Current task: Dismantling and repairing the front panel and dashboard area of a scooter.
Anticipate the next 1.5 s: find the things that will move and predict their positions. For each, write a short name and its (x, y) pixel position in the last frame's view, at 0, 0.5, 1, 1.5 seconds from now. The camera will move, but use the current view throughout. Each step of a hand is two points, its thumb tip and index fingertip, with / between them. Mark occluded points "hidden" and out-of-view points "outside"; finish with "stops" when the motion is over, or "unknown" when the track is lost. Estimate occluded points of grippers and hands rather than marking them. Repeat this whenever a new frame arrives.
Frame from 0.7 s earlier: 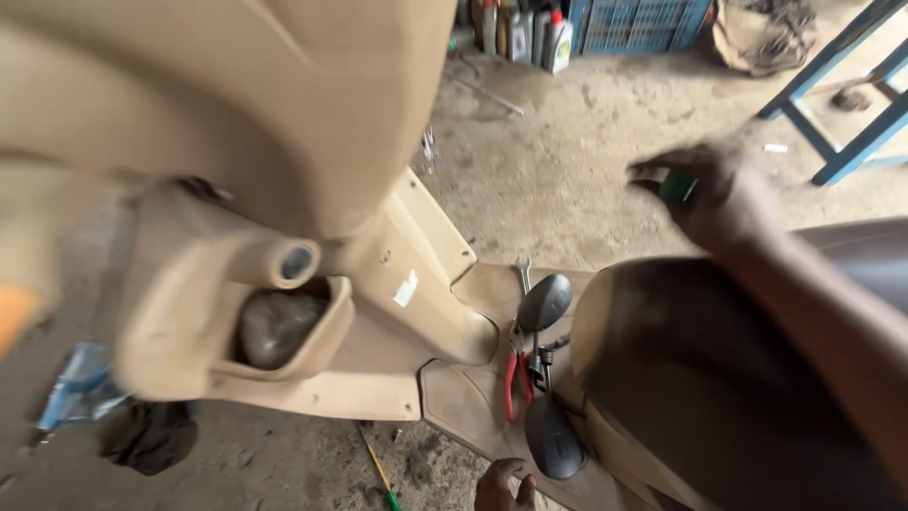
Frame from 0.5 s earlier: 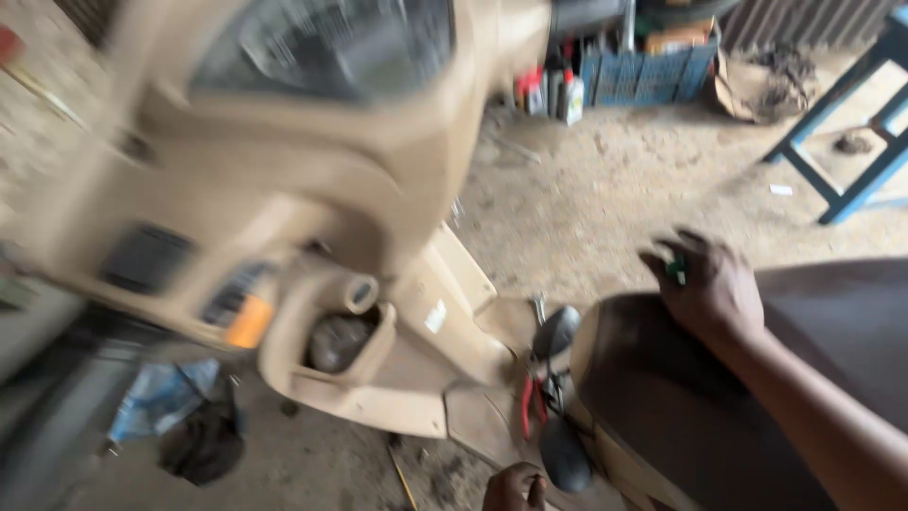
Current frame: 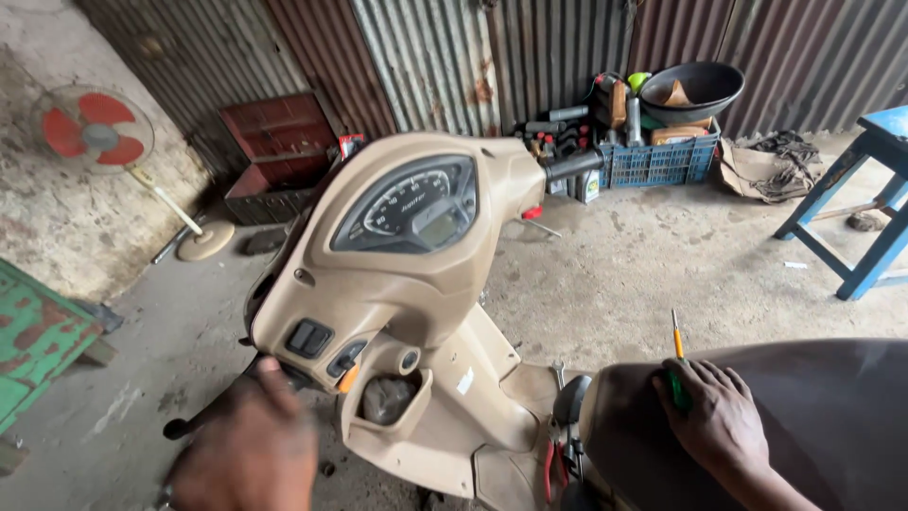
green-handled screwdriver with yellow shaft: (680, 369) (677, 359) (697, 341) (718, 292)
beige scooter handlebar with dashboard: (411, 253) (426, 247) (432, 200) (415, 132)
left hand: (258, 361)/(229, 385) (239, 295)/(234, 338) (249, 280)/(228, 321) (184, 227)/(150, 282)
right hand: (659, 380)/(673, 360) (664, 384)/(674, 360) (705, 350)/(702, 336) (736, 329)/(740, 310)

